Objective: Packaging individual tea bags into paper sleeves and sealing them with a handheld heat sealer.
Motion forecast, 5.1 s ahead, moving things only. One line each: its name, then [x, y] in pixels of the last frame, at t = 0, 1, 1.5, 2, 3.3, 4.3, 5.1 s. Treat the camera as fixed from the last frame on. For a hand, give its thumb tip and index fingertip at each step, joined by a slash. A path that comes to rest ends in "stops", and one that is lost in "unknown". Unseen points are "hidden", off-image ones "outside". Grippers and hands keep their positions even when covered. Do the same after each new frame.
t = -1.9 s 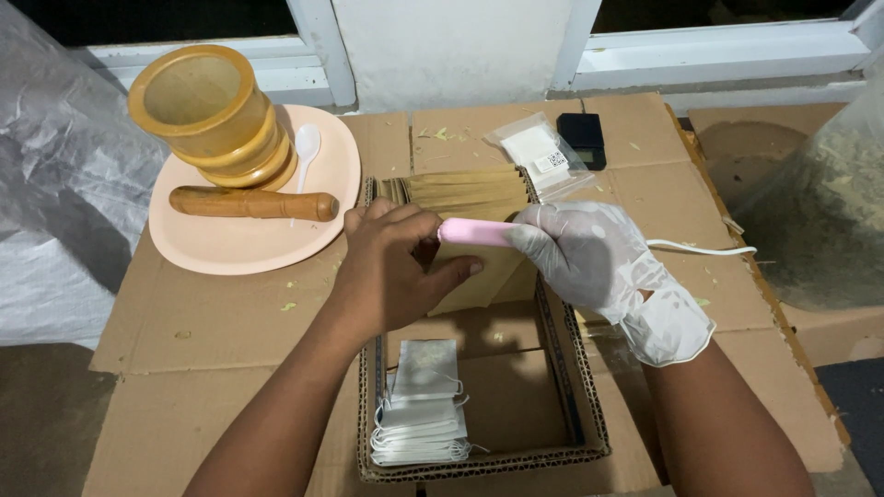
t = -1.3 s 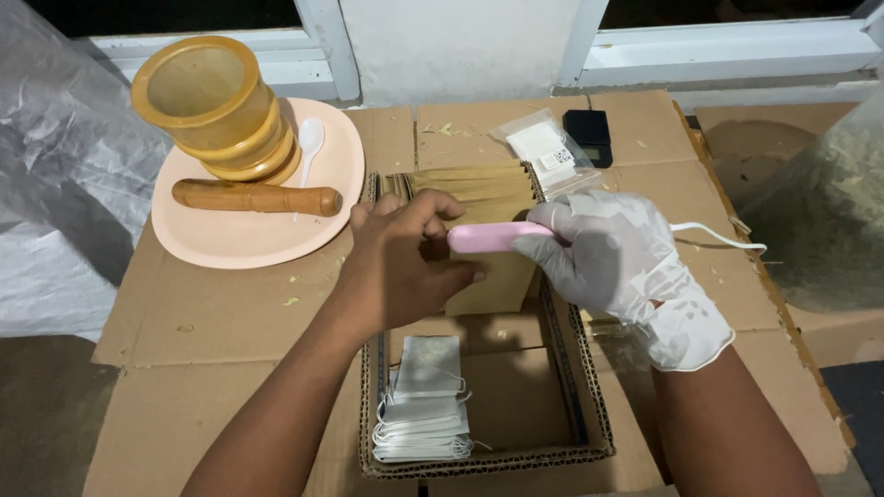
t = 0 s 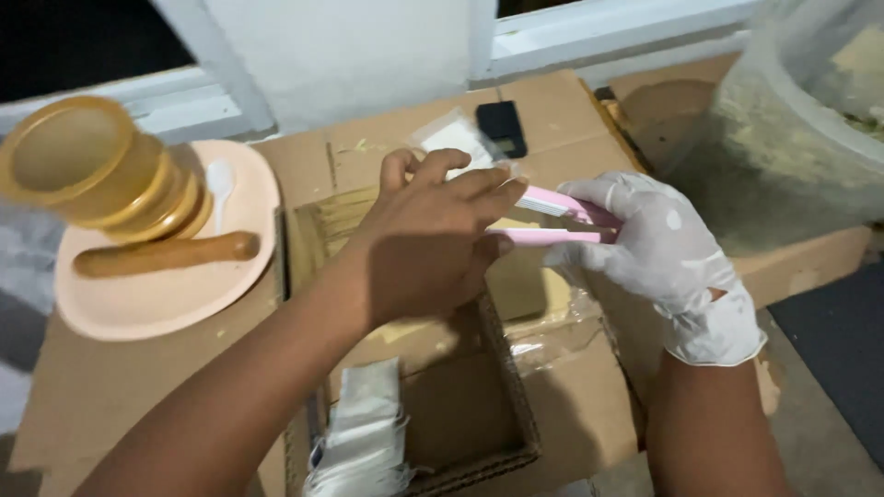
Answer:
pink handheld heat sealer: [573, 221] [592, 237] [592, 234] [634, 244] stops
brown paper sleeve: [412, 297] [412, 297] [412, 297] [412, 297] [380, 296] [405, 297] [390, 302]
left hand: [507, 245]/[526, 189] [560, 236]/[564, 209] [533, 216]/[517, 223] [331, 264]/[321, 213] [341, 284]/[368, 267] [355, 318]/[345, 260] [343, 350]/[331, 361]
right hand: [550, 252]/[565, 199] [587, 237]/[608, 219] [587, 221]/[587, 184] [451, 256]/[437, 222] [416, 272]/[395, 220] [456, 273]/[431, 254] [398, 302]/[387, 289]

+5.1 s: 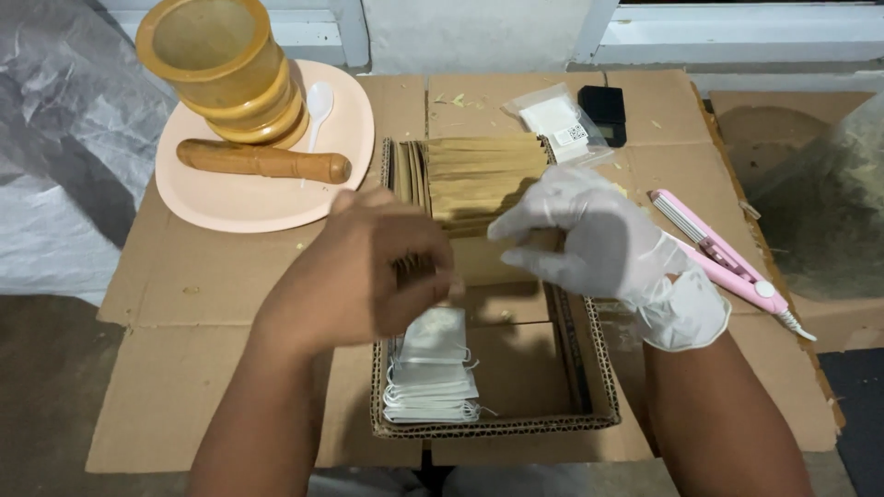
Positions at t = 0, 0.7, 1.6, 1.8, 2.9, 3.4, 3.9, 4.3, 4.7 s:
white tea bag: [434, 334] [442, 329] [434, 320] [430, 310] [488, 276] [498, 269] stops
left hand: [452, 281]/[438, 289] [433, 345]/[442, 326] [403, 368]/[421, 320] [400, 365]/[412, 307] [470, 293]/[473, 271] [464, 282]/[468, 260] [485, 278]/[478, 239] [554, 331]/[546, 221] [692, 319]/[673, 210]
right hand: [499, 252]/[494, 237] [470, 363]/[469, 334] [454, 325]/[441, 319] [454, 315]/[451, 304] [512, 289]/[500, 279] [524, 267]/[537, 249] [513, 264]/[525, 249] [536, 267]/[539, 260] [639, 258]/[631, 244]

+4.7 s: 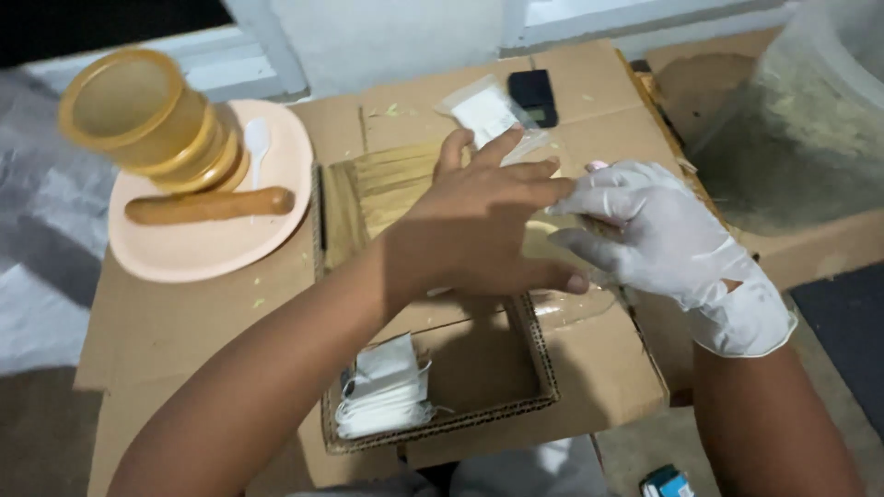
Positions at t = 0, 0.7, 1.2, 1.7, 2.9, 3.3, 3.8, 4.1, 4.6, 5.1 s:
pink handheld heat sealer: [649, 214] [649, 214] [667, 224] [698, 229] [467, 226] [478, 199] [473, 189] [471, 188] [475, 185] [477, 184]
left hand: [597, 285]/[581, 181] [683, 275]/[685, 180] [635, 235]/[648, 195] [671, 245]/[663, 205] [432, 286]/[396, 176] [394, 269]/[398, 232] [425, 275]/[409, 261] [412, 262]/[411, 250] [408, 259]/[411, 232] [407, 241]/[405, 241]
right hand: [558, 234]/[551, 221] [649, 207]/[692, 216] [661, 252]/[675, 212] [702, 262]/[703, 213] [437, 272]/[423, 188] [468, 223]/[456, 174] [453, 210]/[451, 162] [451, 212]/[448, 161] [455, 210]/[453, 160] [457, 206]/[457, 154]

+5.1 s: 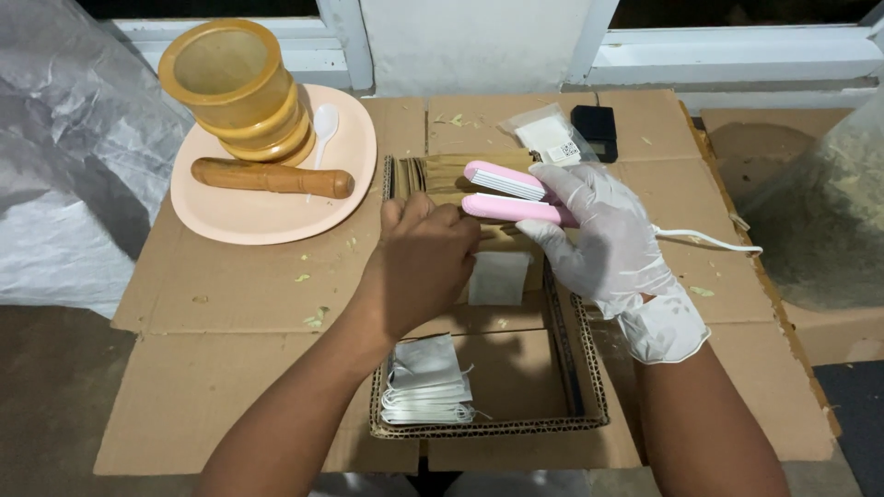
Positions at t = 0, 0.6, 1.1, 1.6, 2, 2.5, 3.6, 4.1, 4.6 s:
pink handheld heat sealer: [550, 202] [560, 195] [568, 186] [559, 196] [566, 192] [553, 207] [557, 218] [559, 223] [560, 228]
white tea bag: [499, 277] [497, 253] [498, 232] [492, 226] [495, 221] [488, 224] [497, 243] stops
left hand: [464, 245]/[462, 245] [471, 253]/[469, 234] [458, 222]/[489, 239] [477, 251]/[465, 221] [471, 236]/[456, 197] [466, 238]/[452, 183] [473, 255]/[463, 199] stops
right hand: [526, 219]/[538, 169] [537, 216]/[542, 161] [541, 215]/[577, 128] [541, 222]/[541, 158] [548, 220]/[555, 151] [537, 229]/[538, 173] [538, 239]/[537, 180] [538, 243]/[539, 186] [540, 248]/[538, 193]

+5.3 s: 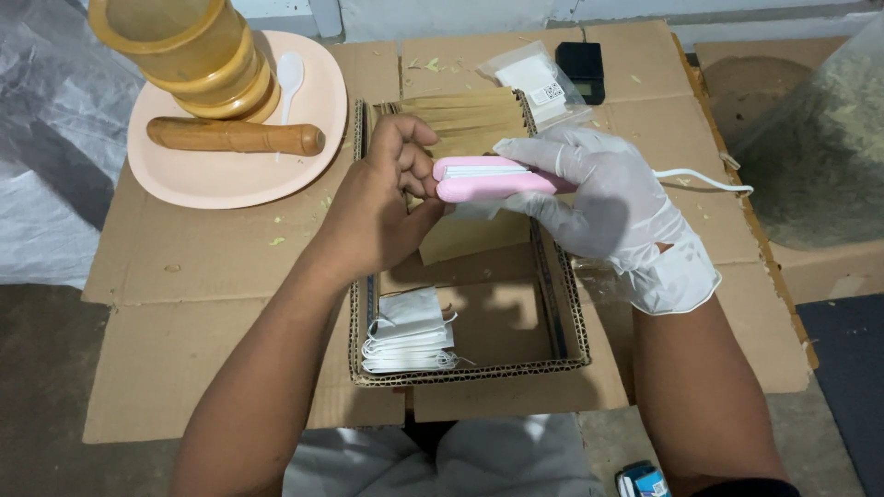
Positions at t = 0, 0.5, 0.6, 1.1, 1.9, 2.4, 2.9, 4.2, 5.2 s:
pink handheld heat sealer: [529, 178] [527, 179] [526, 180] [526, 177] [519, 182] [513, 178] [511, 175] [500, 178] [493, 178]
white tea bag: [472, 203] [472, 205] [471, 207] [469, 200] [478, 205] [470, 204] [473, 198] [459, 207] [455, 210]
left hand: [450, 206]/[432, 143] [447, 205]/[432, 145] [450, 206]/[432, 147] [456, 217]/[447, 155] [470, 212]/[464, 174] [466, 195]/[454, 178] [466, 197]/[455, 170] [445, 136]/[429, 182] [438, 138]/[420, 192]
right hand: [508, 199]/[505, 147] [510, 198]/[504, 146] [510, 199]/[504, 147] [510, 194]/[509, 146] [495, 195]/[493, 155] [489, 199]/[490, 138] [490, 188]/[500, 156] [477, 194]/[484, 146] [491, 180]/[494, 144]

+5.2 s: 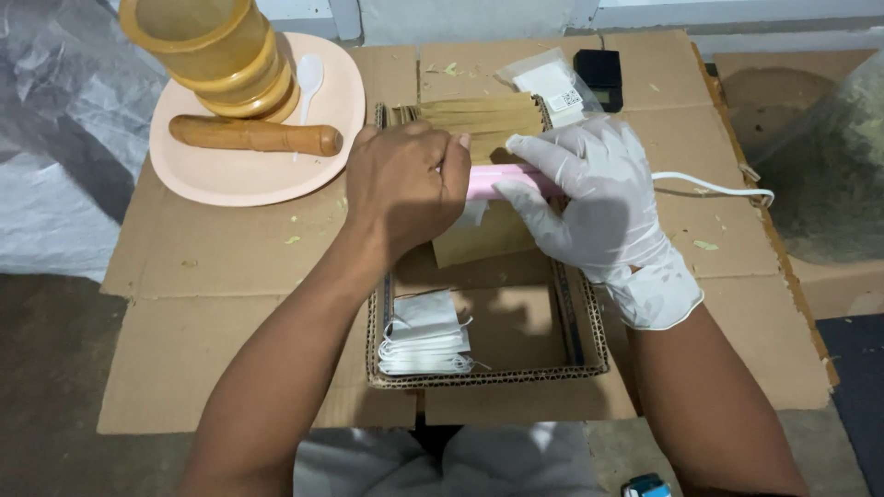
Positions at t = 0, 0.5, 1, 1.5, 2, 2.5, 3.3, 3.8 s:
left hand: [458, 139]/[437, 192] [456, 134]/[436, 183] [460, 133]/[425, 187] stops
right hand: [510, 182]/[515, 146] [500, 192]/[509, 151] [496, 192]/[513, 150] stops

